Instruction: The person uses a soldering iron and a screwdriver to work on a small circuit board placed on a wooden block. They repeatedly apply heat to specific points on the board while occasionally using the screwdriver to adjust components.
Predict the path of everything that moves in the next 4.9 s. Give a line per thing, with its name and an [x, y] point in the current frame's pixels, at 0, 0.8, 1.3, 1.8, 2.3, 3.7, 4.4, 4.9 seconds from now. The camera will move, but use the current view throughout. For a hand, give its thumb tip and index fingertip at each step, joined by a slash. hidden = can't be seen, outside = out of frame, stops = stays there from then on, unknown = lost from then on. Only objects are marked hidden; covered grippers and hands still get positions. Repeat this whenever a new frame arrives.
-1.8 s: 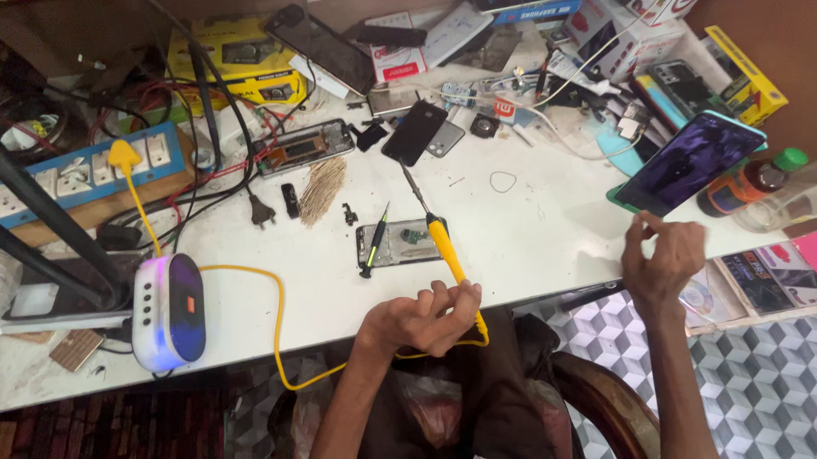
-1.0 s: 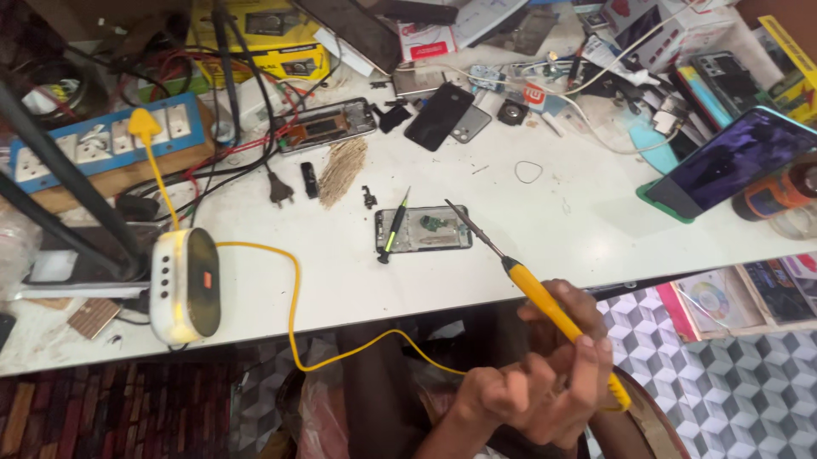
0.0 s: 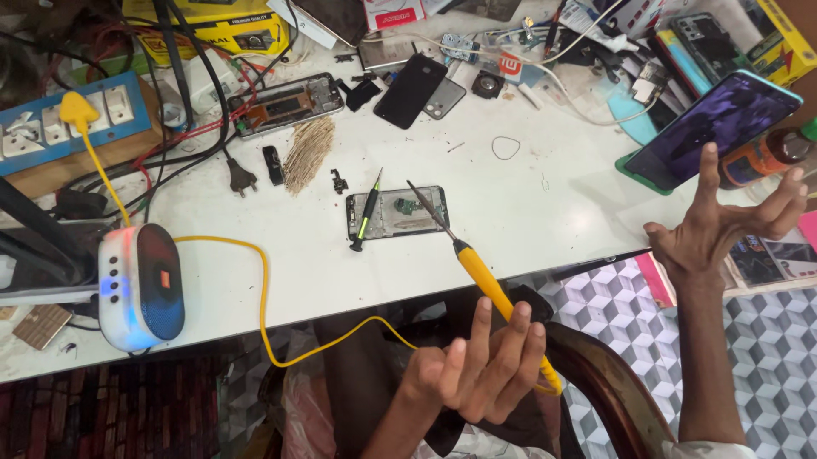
yellow soldering iron: [479, 270] [468, 279] [478, 288] [550, 209] [532, 185] [556, 187] [544, 188] [541, 190]
black and green screwdriver: [366, 213] [366, 213] [366, 213] [366, 213] [368, 219] [373, 185] [365, 180] [352, 171]
left hand: [530, 327]/[532, 319] [510, 329]/[520, 326] [547, 370]/[549, 327] [441, 274]/[399, 246] [370, 236]/[355, 238] [366, 192]/[350, 188] [366, 175]/[367, 179] [348, 166]/[350, 167]
right hand: [646, 223]/[708, 176] [650, 241]/[692, 203] [491, 315]/[518, 297] [564, 210]/[559, 199] [541, 176]/[535, 177] [563, 185]/[562, 174] [555, 190]/[552, 179] [554, 190]/[550, 180]

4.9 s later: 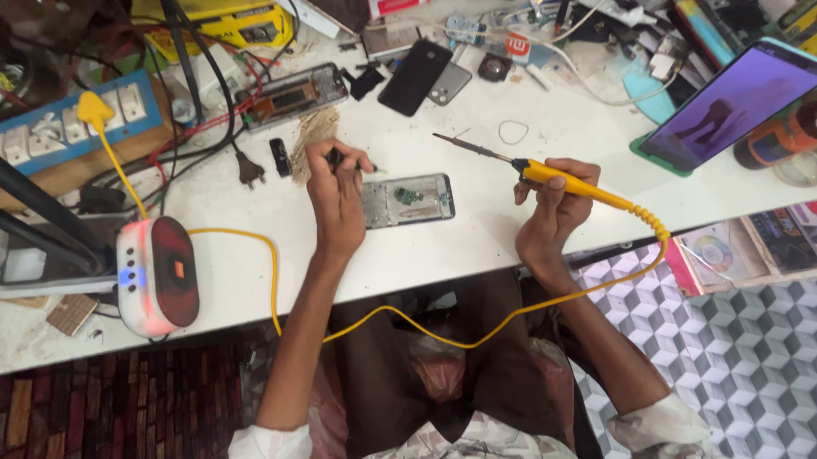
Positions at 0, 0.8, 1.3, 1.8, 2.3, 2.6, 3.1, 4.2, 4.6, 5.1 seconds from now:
yellow soldering iron: [545, 175] [541, 178] [529, 178] [515, 178] [514, 179] [512, 179] [514, 180] [518, 199] [523, 223] [519, 221]
black and green screwdriver: [345, 161] [351, 167] [361, 172] [360, 175] [358, 179] [359, 179] [362, 179] [365, 178] [368, 178] [370, 187]
left hand: [342, 155]/[346, 156] [356, 170]/[360, 156] [370, 172]/[377, 157] [373, 174]/[375, 155] [371, 177]/[370, 147] [372, 177]/[371, 146] [375, 176]/[371, 143] [378, 176]/[371, 141] [374, 174]/[367, 139] [371, 181]/[369, 147]
right hand: [557, 175]/[555, 164] [562, 166]/[550, 167] [542, 161]/[535, 169] [523, 159]/[520, 169] [526, 159]/[520, 172] [520, 160]/[515, 172] [522, 160]/[517, 171] [526, 183]/[528, 188] [523, 217]/[533, 213] [519, 218]/[534, 212]

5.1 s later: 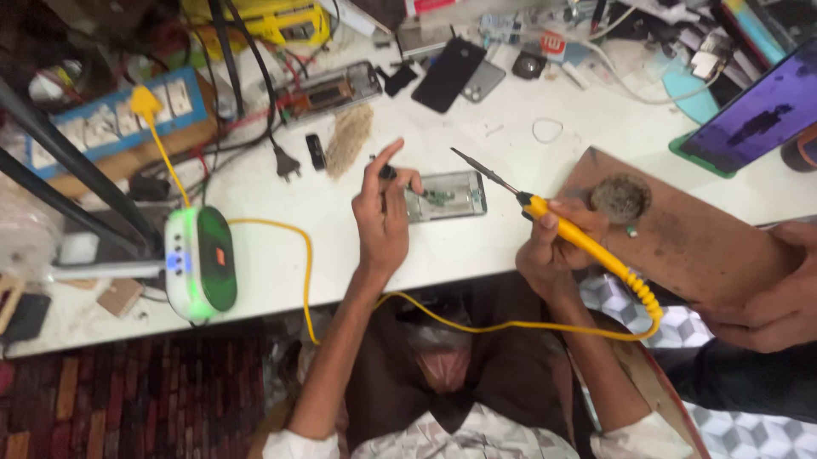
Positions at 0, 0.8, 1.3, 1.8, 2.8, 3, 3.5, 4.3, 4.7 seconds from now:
yellow soldering iron: [549, 217] [541, 218] [548, 214] [640, 245] [667, 258] [708, 256] [760, 240] [595, 250] [581, 244]
black and green screwdriver: [398, 179] [390, 187] [374, 187] [363, 192] [341, 203] stops
opened phone frame with silver interior: [439, 196] [439, 196] [439, 196] [434, 186] [373, 185] [397, 188] [519, 201] [505, 192] [494, 191]
small green circuit board: [438, 198] [438, 198] [438, 198] [438, 198] [378, 193] [399, 199] [538, 213] [508, 201] [508, 201]
brown wooden block: [670, 236] [670, 236] [670, 236] [670, 236] [670, 236] [670, 236] [670, 236] [464, 191] [452, 191]
left hand: [399, 172]/[397, 138] [403, 190]/[407, 177] [358, 257]/[377, 216] [422, 214]/[399, 163] [363, 218]/[349, 161] [377, 231]/[374, 164] [514, 236]/[494, 186] [472, 234]/[452, 159] [486, 222]/[449, 129]
right hand: [549, 213]/[565, 208] [535, 213]/[557, 205] [539, 216]/[560, 201] [625, 263]/[670, 238] [682, 275]/[706, 253] [716, 292]/[746, 253] [774, 185]/[676, 220] [598, 270]/[629, 243] [575, 262]/[603, 239]

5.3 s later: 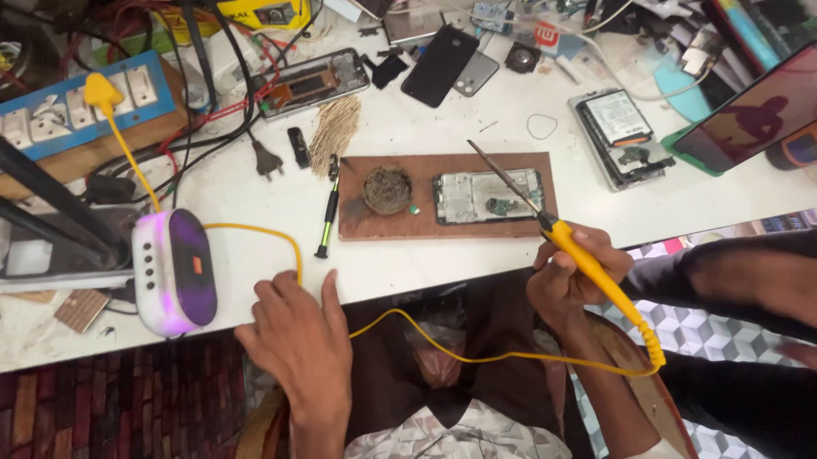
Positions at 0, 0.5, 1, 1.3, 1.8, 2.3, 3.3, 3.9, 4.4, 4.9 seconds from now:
yellow soldering iron: [569, 244] [616, 213] [613, 198] [615, 186] [601, 198] [507, 211] [573, 206] [690, 216] [674, 208] [684, 185]
black and green screwdriver: [329, 210] [329, 210] [329, 214] [292, 258] [340, 180] [306, 187] [326, 203] [499, 195] [480, 186] [496, 171]
small green circuit board: [500, 205] [500, 205] [500, 205] [500, 205] [500, 205] [500, 205] [500, 205] [507, 198] [514, 192] [505, 187]
left hand: [331, 277]/[291, 282] [308, 272]/[297, 269] [329, 255]/[310, 247] [285, 243]/[278, 246] [321, 172]/[327, 169] [291, 189]/[291, 180] [317, 212]/[321, 193] [497, 197]/[500, 193] [473, 190]/[480, 175] [494, 182]/[504, 166]
right hand: [561, 259]/[586, 239] [621, 233]/[629, 212] [613, 210]/[628, 190] [617, 199]/[618, 183] [607, 210]/[609, 186] [496, 212]/[506, 197] [583, 201]/[574, 195] [713, 216]/[684, 210] [700, 213]/[673, 195] [708, 201]/[685, 176]

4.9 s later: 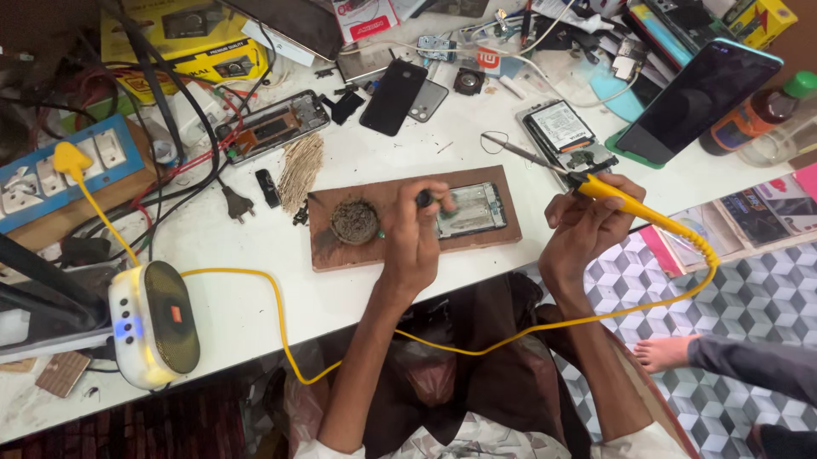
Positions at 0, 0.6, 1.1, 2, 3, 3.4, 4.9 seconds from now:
yellow soldering iron: [603, 191] [593, 200] [590, 199] [550, 170] [548, 206] [546, 204] [540, 191]
black and green screwdriver: [431, 198] [422, 196] [442, 208] [364, 243] [390, 194] [394, 196] [401, 194]
small green circuit board: [448, 210] [442, 211] [432, 211] [413, 209] stops
brown wooden block: [415, 218] [415, 218] [415, 218] [402, 214] [369, 220] stops
left hand: [432, 208]/[442, 191] [424, 194]/[435, 178] [434, 219]/[449, 200] [357, 254]/[362, 236] [392, 198]/[403, 181] [397, 192]/[408, 177] [398, 197]/[413, 167]
right hand: [622, 204]/[604, 183] [617, 193]/[592, 192] [616, 197]/[590, 193] [569, 162]/[543, 160] [561, 190]/[551, 193] [556, 186]/[547, 193] [547, 170]/[537, 180]

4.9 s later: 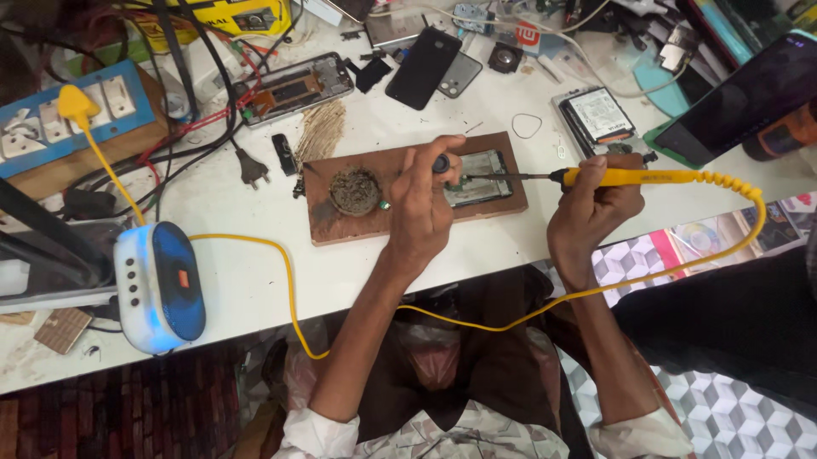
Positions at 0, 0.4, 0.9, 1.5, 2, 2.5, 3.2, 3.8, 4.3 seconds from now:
yellow soldering iron: [590, 177] [573, 185] [557, 168] [549, 166] [510, 223] [483, 259] [453, 274] [496, 269] [529, 293]
black and green screwdriver: [447, 168] [369, 238] [291, 229] stops
left hand: [436, 171]/[457, 140] [386, 245]/[407, 220] [293, 284]/[306, 252] [465, 233]/[454, 191] [555, 271]/[576, 254] [509, 320]/[523, 304] [495, 325]/[498, 317] [536, 334]/[549, 316] [557, 375]/[578, 350]
right hand: [603, 154]/[588, 164] [576, 160]/[571, 178] [558, 143]/[554, 161] [521, 149]/[530, 160] [519, 216]/[553, 183] [707, 170]/[737, 137] [729, 169]/[762, 152] [584, 269]/[622, 252] [502, 338]/[523, 297]

